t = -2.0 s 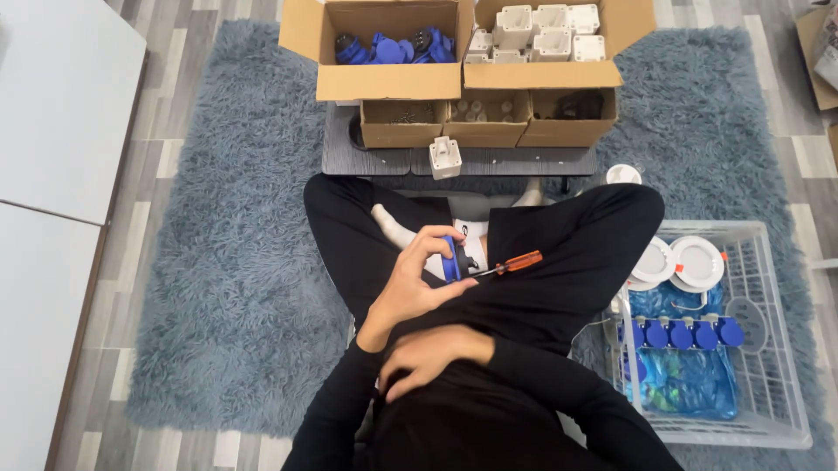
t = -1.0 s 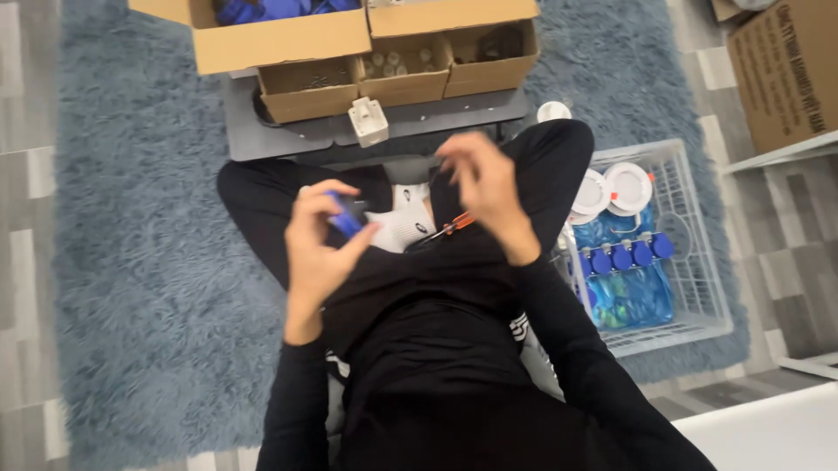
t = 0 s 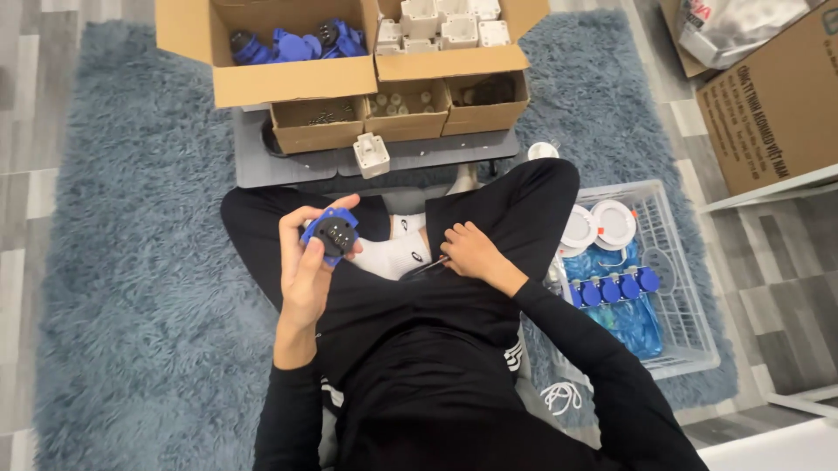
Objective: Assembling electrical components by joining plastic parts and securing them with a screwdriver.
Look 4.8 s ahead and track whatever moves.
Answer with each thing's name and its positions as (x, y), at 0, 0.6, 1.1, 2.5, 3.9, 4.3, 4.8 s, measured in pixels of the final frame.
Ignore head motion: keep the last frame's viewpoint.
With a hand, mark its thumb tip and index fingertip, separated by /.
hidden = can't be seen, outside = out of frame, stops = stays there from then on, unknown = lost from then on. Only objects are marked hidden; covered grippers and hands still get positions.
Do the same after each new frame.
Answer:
blue and black electrical socket: (333, 235) (323, 250) (331, 255) (334, 261) (324, 258) (324, 254) (337, 252)
orange-handled screwdriver: (435, 263) (445, 266) (417, 279) (419, 283) (402, 290) (403, 289) (410, 288)
left hand: (312, 238)/(317, 213) (290, 240)/(327, 231) (338, 240)/(342, 241) (354, 237)/(350, 255) (340, 228)/(340, 253) (340, 227)/(340, 248) (354, 231)/(350, 251)
right hand: (445, 266)/(449, 251) (469, 277)/(460, 262) (445, 290)/(438, 272) (447, 292)/(434, 284) (431, 301)/(419, 303) (430, 302)/(421, 302) (437, 303)/(427, 300)

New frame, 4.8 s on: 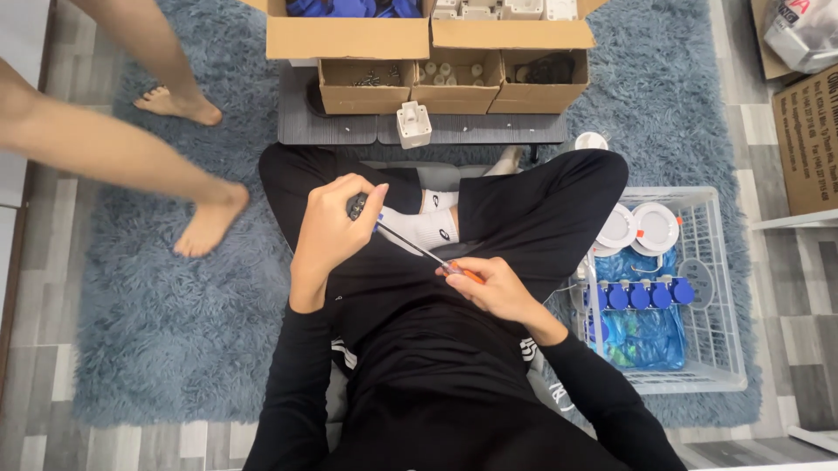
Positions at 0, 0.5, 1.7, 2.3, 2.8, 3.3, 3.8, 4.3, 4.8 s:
blue and black electrical socket: (363, 209) (354, 211) (355, 208) (359, 203) (367, 201) (356, 201) (359, 190) (428, 224) (441, 224)
orange-handled screwdriver: (432, 256) (428, 260) (430, 255) (435, 255) (437, 256) (428, 260) (475, 261) (474, 250) (477, 246)
left hand: (383, 189)/(376, 210) (376, 186)/(372, 211) (371, 176)/(371, 201) (378, 176)/(378, 197) (393, 179)/(385, 201) (371, 174)/(370, 194) (395, 208)/(372, 168) (438, 217)/(441, 207) (437, 204)/(456, 201)
right hand: (454, 277)/(445, 272) (451, 280)/(442, 271) (454, 271)/(439, 270) (455, 278)/(447, 261) (458, 275)/(448, 266) (451, 280)/(439, 279) (482, 273)/(482, 260) (483, 263)/(482, 252) (447, 248)/(452, 200)

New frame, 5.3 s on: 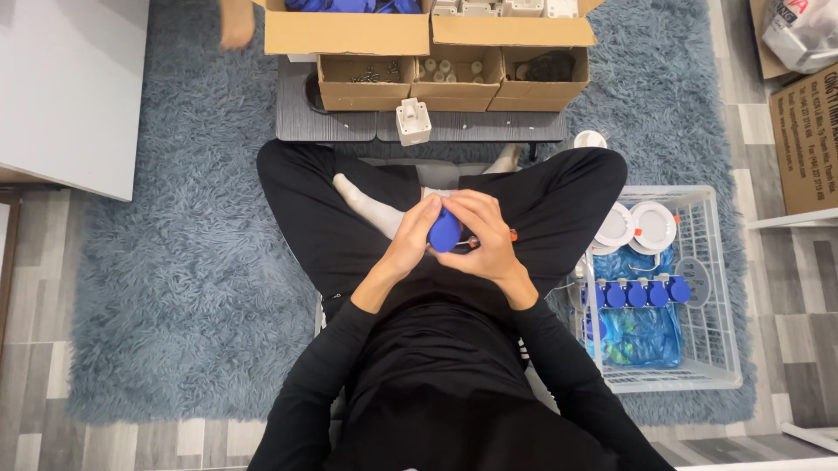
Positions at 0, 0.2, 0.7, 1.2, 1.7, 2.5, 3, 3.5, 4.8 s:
blue and black electrical socket: (444, 229) (446, 233) (458, 228) (454, 226) (441, 220) (449, 200) (450, 193) (446, 190) (428, 197)
left hand: (437, 197)/(453, 214) (434, 199)/(455, 219) (444, 201)/(458, 238) (440, 197)/(459, 230) (432, 191)/(453, 201) (463, 222)/(457, 174) (453, 212)/(454, 170) (444, 202)/(444, 171) (431, 204)/(432, 176)
right hand: (427, 244)/(442, 201) (432, 257)/(445, 210) (485, 206)/(461, 216) (470, 224)/(453, 210) (423, 240)/(446, 196) (458, 208)/(464, 178) (467, 205)/(468, 169) (455, 205)/(457, 184) (459, 203)/(455, 188)

